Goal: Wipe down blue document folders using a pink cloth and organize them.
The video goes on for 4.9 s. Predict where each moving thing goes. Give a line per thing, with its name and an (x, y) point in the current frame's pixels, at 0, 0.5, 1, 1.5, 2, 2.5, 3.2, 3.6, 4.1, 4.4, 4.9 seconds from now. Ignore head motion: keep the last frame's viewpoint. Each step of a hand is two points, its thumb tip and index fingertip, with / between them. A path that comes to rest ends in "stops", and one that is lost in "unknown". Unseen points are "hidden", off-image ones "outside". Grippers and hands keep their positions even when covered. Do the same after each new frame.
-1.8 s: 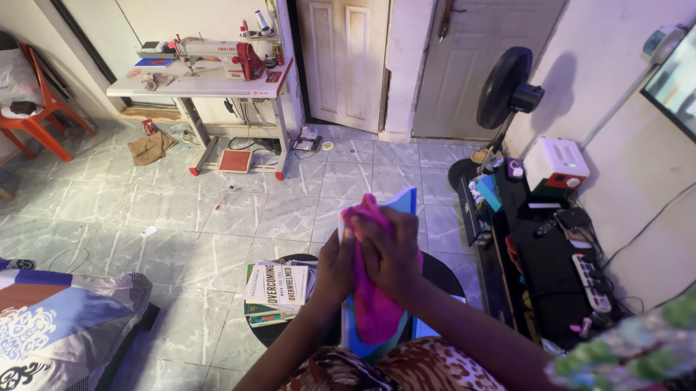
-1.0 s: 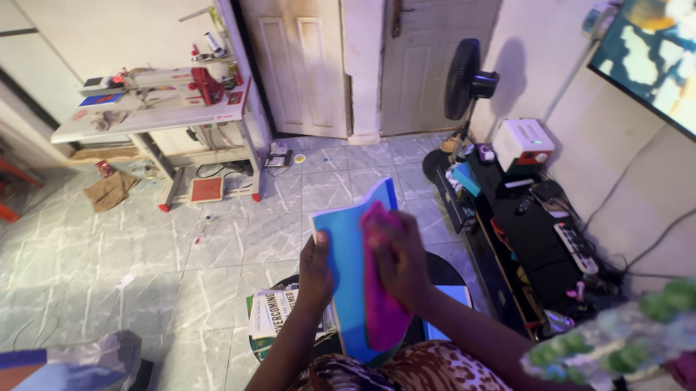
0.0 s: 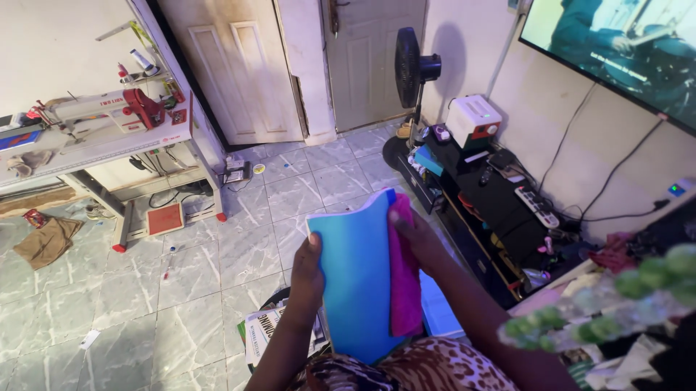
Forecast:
pink cloth: (403, 272) (420, 255) (421, 241) (344, 269) (357, 266) (350, 284) (408, 262) (424, 326) (413, 287) (406, 263) (432, 200)
blue folder with triangular logo: (359, 277) (376, 248) (374, 253) (313, 243) (318, 252) (300, 229) (343, 230) (376, 239) (377, 253) (363, 247) (347, 241)
left hand: (314, 234)/(340, 231) (330, 250)/(336, 240) (335, 250)/(361, 246) (288, 255)/(315, 242) (297, 256)/(324, 251) (275, 243)/(299, 232) (307, 225)/(338, 215) (349, 217)/(361, 208) (355, 237)/(361, 228) (348, 233)/(351, 226) (274, 249)/(280, 232)
right hand: (401, 209)/(385, 205) (433, 195)/(422, 193) (416, 180)/(423, 169) (334, 287)/(321, 264) (330, 247)/(325, 228) (332, 305)/(319, 286) (398, 216)/(397, 205) (393, 249)/(382, 222) (425, 230)/(384, 239) (404, 248)/(367, 233) (420, 212)/(406, 206)

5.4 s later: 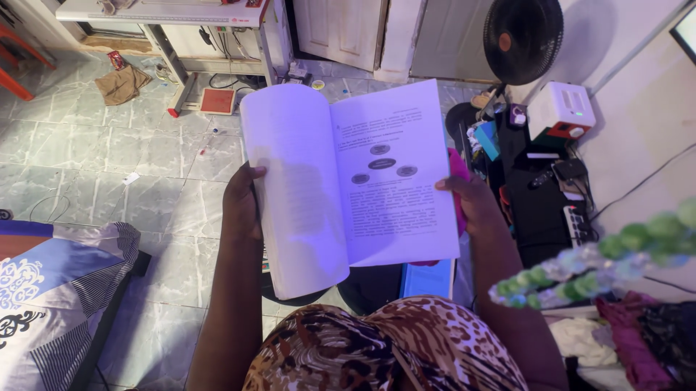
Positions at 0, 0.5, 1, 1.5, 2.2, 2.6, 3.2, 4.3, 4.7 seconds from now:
pink cloth: (459, 179) (408, 268) (387, 280) (404, 283) (407, 283) (415, 192) (348, 233) (340, 185) (402, 192)
blue folder with triangular logo: (346, 187) (361, 183) (369, 192) (362, 194) (365, 195) (374, 190) (340, 187) (332, 161) (346, 189)
left hand: (258, 170)/(277, 155) (310, 163)/(322, 148) (321, 164)/(330, 151) (304, 150)/(324, 142) (306, 150)/(323, 143) (340, 164)/(364, 166) (309, 180)/(325, 189) (302, 159)/(319, 160) (323, 159)/(343, 165)
right hand: (441, 187)/(431, 168) (421, 182)/(398, 182) (418, 193)/(392, 191) (429, 205)/(405, 198) (432, 207)/(414, 198) (398, 204)/(399, 198) (333, 222)/(326, 191) (341, 193)/(330, 181) (406, 133)/(411, 117)

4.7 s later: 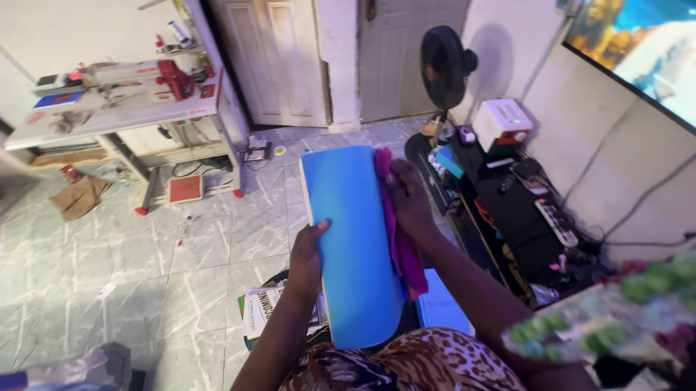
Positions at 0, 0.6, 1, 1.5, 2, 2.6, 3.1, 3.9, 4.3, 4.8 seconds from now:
pink cloth: (400, 234) (431, 264) (440, 246) (442, 204) (405, 262) (387, 258) (355, 299) (395, 328) (403, 313) (410, 330)
blue folder with triangular logo: (350, 244) (355, 226) (363, 214) (374, 221) (276, 209) (289, 221) (312, 196) (336, 266) (354, 293) (386, 282)
left hand: (323, 222)/(342, 223) (314, 207)/(321, 201) (337, 203)/(321, 189) (356, 233)/(344, 222) (257, 233)/(237, 225) (280, 231)/(262, 219) (310, 217)/(296, 208) (337, 270)/(328, 262) (352, 291)/(343, 280) (391, 284)/(375, 265)
right hand: (388, 181)/(388, 167) (414, 216)/(412, 202) (425, 201)/(429, 200) (432, 168)/(445, 163) (389, 232)/(395, 219) (364, 233)/(372, 216) (345, 309)/(335, 291) (391, 300)/(395, 286) (414, 315)/(418, 302) (398, 367)/(411, 308)

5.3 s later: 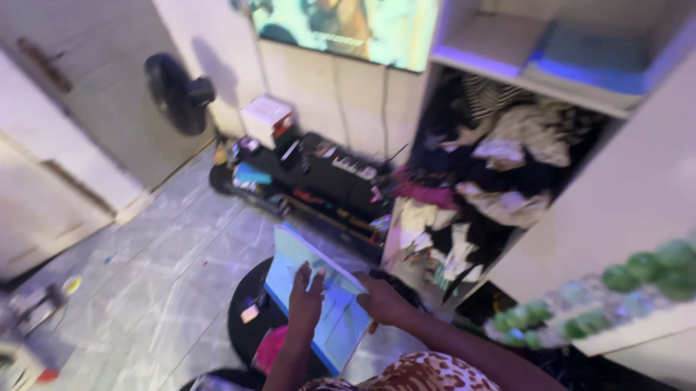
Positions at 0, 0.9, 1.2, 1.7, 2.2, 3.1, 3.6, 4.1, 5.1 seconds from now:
blue folder with triangular logo: (318, 299) (563, 96) (613, 51) (615, 49) (625, 44) (621, 43) (642, 37) (642, 37) (645, 18)
blue folder with square logo: (593, 56) (593, 56) hidden hidden hidden hidden hidden hidden (568, 103)
left hand: (319, 272)/(303, 261) (517, 139)/(503, 117) (563, 71)/(546, 56) (575, 51)/(555, 21) (589, 55)/(569, 25) (573, 75)/(568, 35) (564, 84)/(547, 40) (543, 127)/(548, 105) (582, 47)/(568, 27)
right hand: (359, 300)/(347, 277) (611, 169)/(619, 144) (671, 100)/(673, 87) (652, 88)/outside (600, 89)/(617, 66) (611, 85)/(625, 64) (612, 113)/(617, 101) (627, 109)/(634, 96) (653, 62)/(652, 33)

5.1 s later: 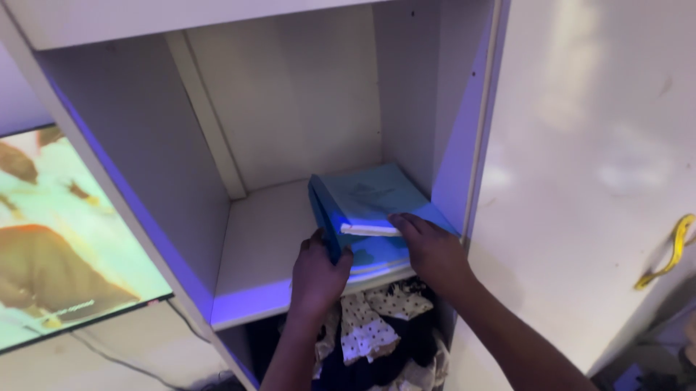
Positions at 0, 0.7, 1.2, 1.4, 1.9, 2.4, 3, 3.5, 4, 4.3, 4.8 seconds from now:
blue folder with triangular logo: (375, 201) (376, 201) (372, 218) (372, 214) hidden hidden hidden hidden hidden hidden hidden
blue folder with square logo: (368, 254) (307, 263) (233, 260) (236, 240) (372, 218) (377, 209) (369, 209) (377, 208) hidden hidden hidden
left hand: (344, 244)/(320, 224) (243, 304)/(248, 271) (219, 375)/(186, 313) (198, 355)/(167, 287) (318, 234)/(325, 231) (342, 229)/(319, 213) (354, 247)/(326, 220) outside/(300, 386) outside outside outside
right hand: (410, 239)/(390, 217) (414, 238)/(385, 216) (413, 262)/(385, 251) (413, 258)/(384, 252) (454, 241)/(456, 220) (411, 260)/(394, 241) (405, 260)/(413, 229) (376, 371)/(364, 362) outside outside outside

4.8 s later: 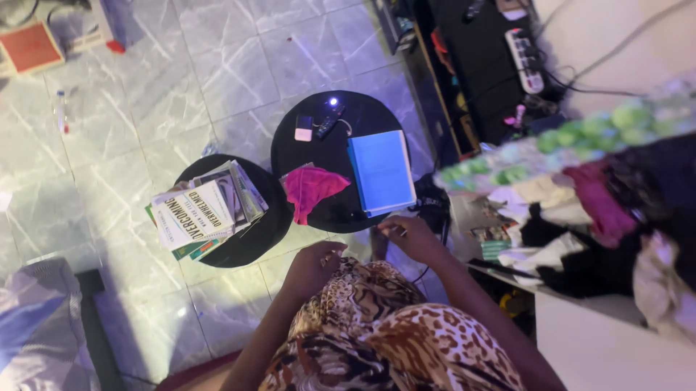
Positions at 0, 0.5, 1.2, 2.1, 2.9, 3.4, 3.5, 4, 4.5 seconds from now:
pink cloth: (311, 188) (311, 188) (311, 188) (311, 188) (329, 193) (314, 169) (323, 167) (349, 169) (320, 197)
blue folder with translucent cover: (382, 172) (382, 172) (376, 163) (305, 172) (254, 210) (285, 221) (290, 220) (304, 210) (273, 256)
left hand: (338, 256)/(343, 246) (308, 228)/(311, 222) (320, 214)/(322, 208) (301, 206)/(297, 189) (233, 231)/(233, 228) (290, 220)/(294, 213) (299, 210)/(304, 198) (280, 206)/(276, 192) (264, 207)/(266, 165)
right hand: (386, 233)/(381, 225) (341, 209)/(340, 203) (352, 174)/(358, 169) (316, 175)/(312, 188) (330, 185)/(328, 187) (297, 213)/(286, 200) (287, 205)/(274, 192) (329, 133)/(327, 136) (277, 172)/(279, 174)

